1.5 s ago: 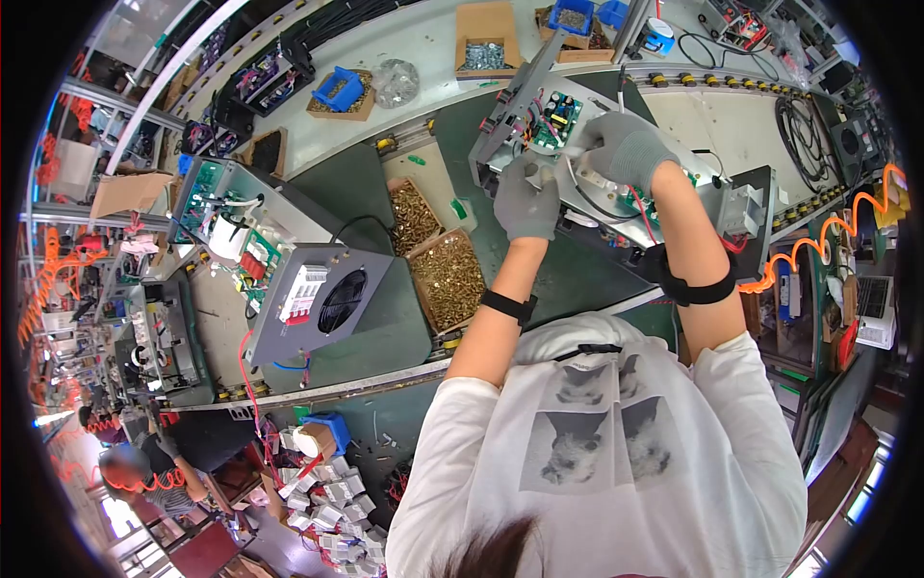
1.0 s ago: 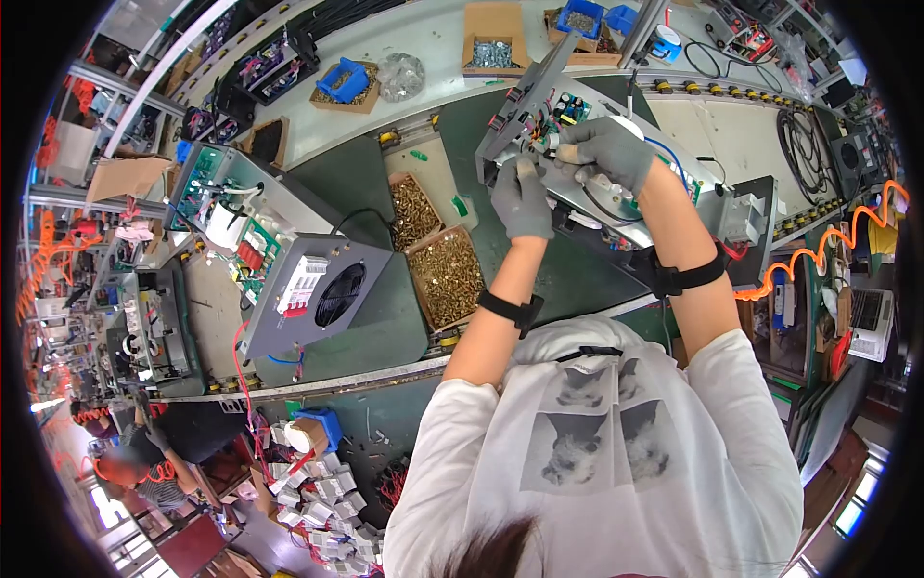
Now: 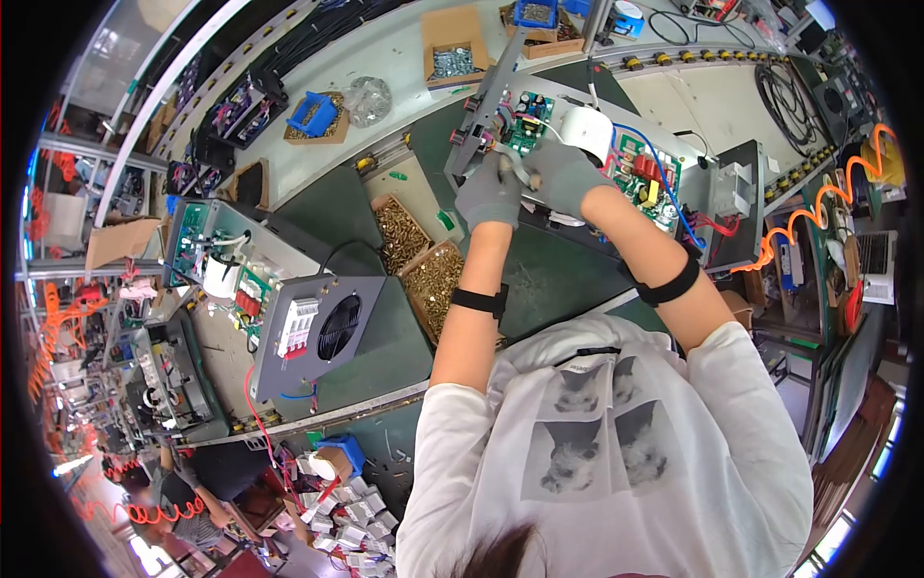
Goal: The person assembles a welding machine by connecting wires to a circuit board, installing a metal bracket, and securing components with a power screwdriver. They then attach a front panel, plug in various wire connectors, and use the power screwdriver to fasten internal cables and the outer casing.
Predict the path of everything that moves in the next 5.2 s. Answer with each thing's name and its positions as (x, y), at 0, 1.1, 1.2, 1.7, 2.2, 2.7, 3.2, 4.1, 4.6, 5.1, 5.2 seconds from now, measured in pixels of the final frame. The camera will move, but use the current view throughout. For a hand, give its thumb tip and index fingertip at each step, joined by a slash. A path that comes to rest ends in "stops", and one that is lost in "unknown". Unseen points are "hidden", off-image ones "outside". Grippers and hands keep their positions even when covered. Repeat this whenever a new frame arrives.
open welding machine chassis: (601, 156) (601, 156) (601, 156) (601, 156) (601, 156) (600, 166) (622, 169) (721, 164) (716, 166) (693, 153) (685, 149)
dark green work pallet: (566, 251) (566, 251) (566, 251) (566, 251) (566, 251) (566, 251) (556, 237) (654, 211) (648, 217) (634, 222) (627, 221)
red-black twisted wire with white plugs: hidden hidden hidden hidden hidden hidden hidden hidden (397, 152) (434, 180) (361, 189)
red-black twisted wire with black ring: hidden hidden hidden hidden hidden hidden hidden (479, 226) (428, 214) (426, 225) (389, 228)
left hand: (506, 161)/(494, 158) (506, 168)/(496, 150) (508, 169)/(500, 148) (510, 169)/(498, 141) (510, 171)/(500, 139) (507, 177)/(497, 146) (480, 230)/(468, 216) (471, 228)/(470, 223) (444, 215)/(431, 207) (430, 218)/(430, 212) (396, 217)/(390, 209)
right hand: (536, 181)/(533, 176) (515, 131)/(507, 126) (521, 132)/(509, 128) (525, 141)/(515, 129) (571, 180)/(554, 152) (738, 215)/(761, 190) (762, 224)/(773, 198) (817, 197)/(825, 180) (813, 194)/(823, 178) (802, 191)/(811, 172) (800, 190)/(809, 173)

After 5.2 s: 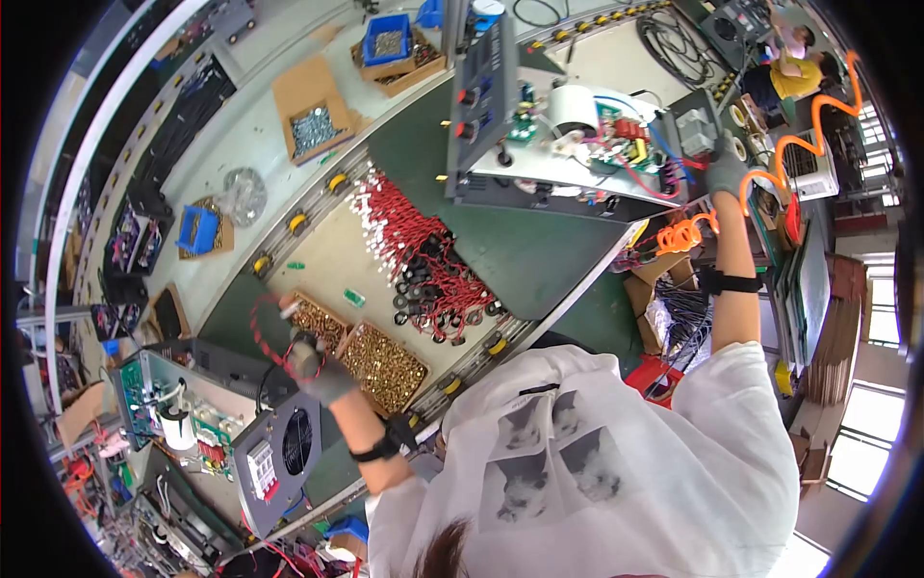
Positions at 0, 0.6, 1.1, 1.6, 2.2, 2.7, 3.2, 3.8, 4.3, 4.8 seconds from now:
open welding machine chassis: (580, 139) (535, 166) stops
dark green work pallet: (537, 236) (516, 253) (508, 259) stops
red-black twisted wire with white plugs: (260, 321) (482, 278) (559, 333) (477, 325) (547, 226) (538, 222) (528, 239) (560, 214) (566, 243) (566, 234)
red-black twisted wire with black ring: (300, 350) (503, 391) (505, 385) (486, 378) (467, 363) (460, 369) (463, 364) (558, 387) (515, 397) (514, 360)
left hand: (302, 338)/(295, 328) (511, 357)/(512, 342) (505, 368)/(498, 346) (457, 336)/(456, 323) (459, 317)/(479, 316) (446, 327)/(465, 322) (465, 323)/(470, 307) (575, 334)/(578, 331) (560, 339)/(569, 353) (566, 306)/(574, 326)
right hand: (718, 152)/(724, 130) (685, 190)/(692, 161) (583, 255)/(548, 250) (517, 316)/(498, 302) (474, 165)/(460, 161) (459, 165)/(457, 159) (462, 189)/(460, 170) (586, 249)/(563, 244) (592, 306)/(580, 286) (586, 317)/(583, 305)

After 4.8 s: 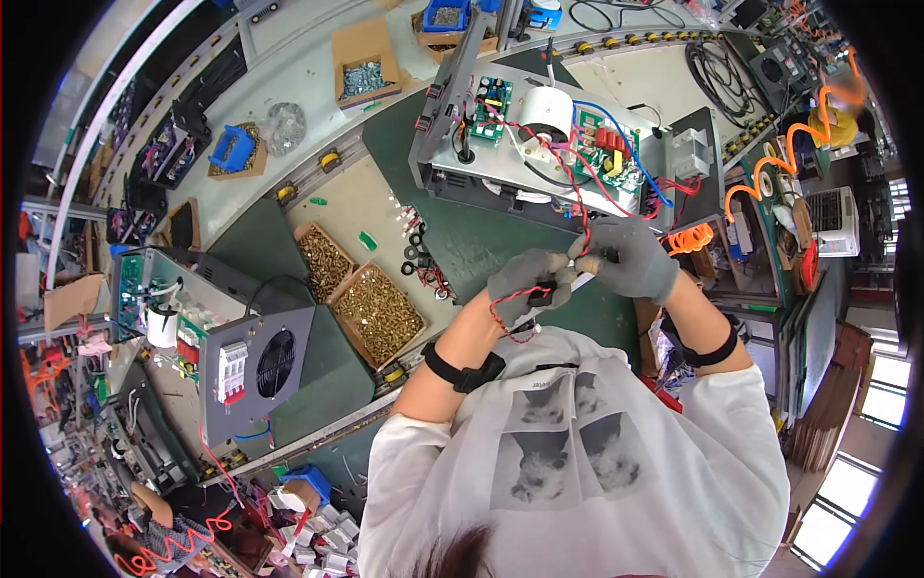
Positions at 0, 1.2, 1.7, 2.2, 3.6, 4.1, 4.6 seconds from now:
open welding machine chassis: (557, 144) (557, 144) (557, 144) (579, 134) (577, 122) (592, 103) (562, 107)
red-black twisted wire with white plugs: (572, 176) (562, 111) (556, 65) stops
red-black twisted wire with black ring: (505, 301) (493, 293) (507, 269) (573, 203) (630, 284) (678, 301) (678, 301)
left hand: (564, 255)/(569, 278) (542, 245)/(554, 255) (531, 228)/(539, 228) (518, 162)/(519, 176) (555, 262)/(543, 245) (428, 198)/(435, 193) (403, 244)/(387, 232)
right hand: (582, 266)/(581, 254) (616, 176)/(615, 169) (630, 195)/(620, 170) (719, 162)/(733, 140) (672, 232)/(677, 213) (567, 219)/(573, 212) (562, 216)/(558, 198)

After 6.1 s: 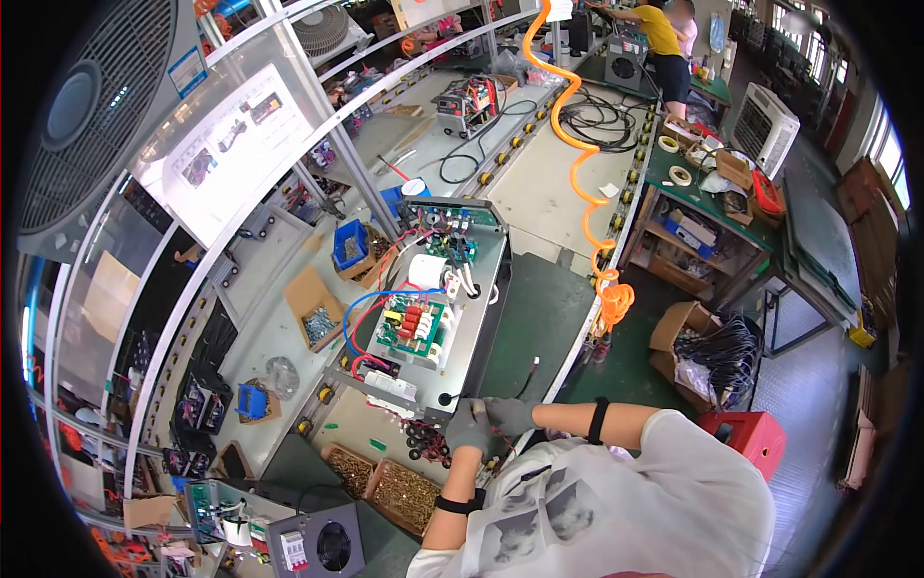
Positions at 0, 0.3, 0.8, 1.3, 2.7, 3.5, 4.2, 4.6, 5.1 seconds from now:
black sleeved cable with white plug: (525, 384) (521, 388) (515, 380) (533, 336) (454, 325) (457, 306) (450, 276) (456, 283) (453, 289)
left hand: (479, 401)/(473, 405) (488, 408)/(480, 405) (477, 404)/(478, 387) (499, 385)/(475, 363) (457, 389)/(444, 389) (464, 397)/(452, 397) (461, 389)/(448, 387) stops
right hand: (494, 434)/(480, 406) (481, 423)/(472, 407) (553, 382)/(548, 367) (599, 331)/(595, 321) (518, 243)/(492, 230) (479, 203)/(469, 200) (440, 204)/(436, 202) (461, 238)/(460, 234) (481, 237)/(480, 234)

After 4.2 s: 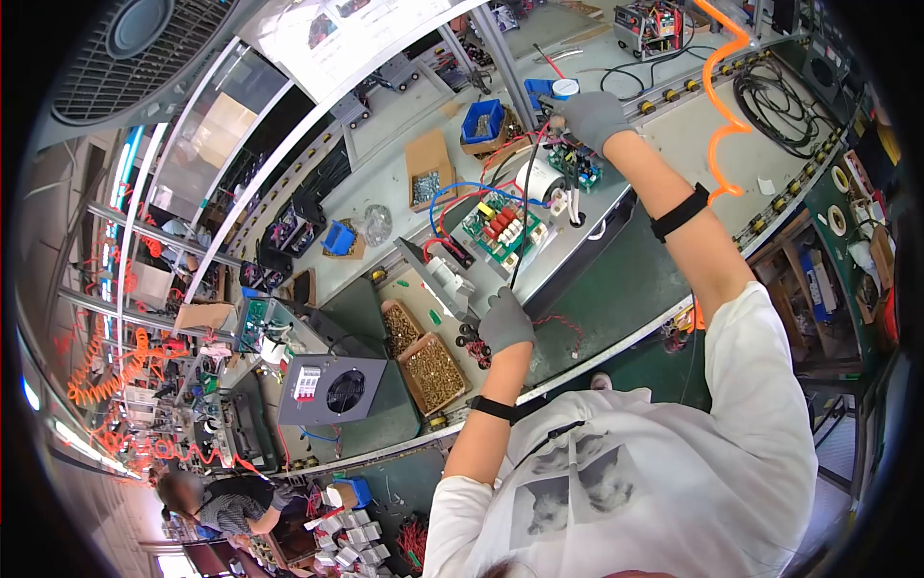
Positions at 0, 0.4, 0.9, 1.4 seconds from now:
black sleeved cable with white plug: (524, 210) (534, 221) (545, 224) (540, 226)
right hand: (570, 119)/(567, 115) (586, 162)/(588, 157) (607, 170)/(609, 165) (596, 169)/(595, 163)

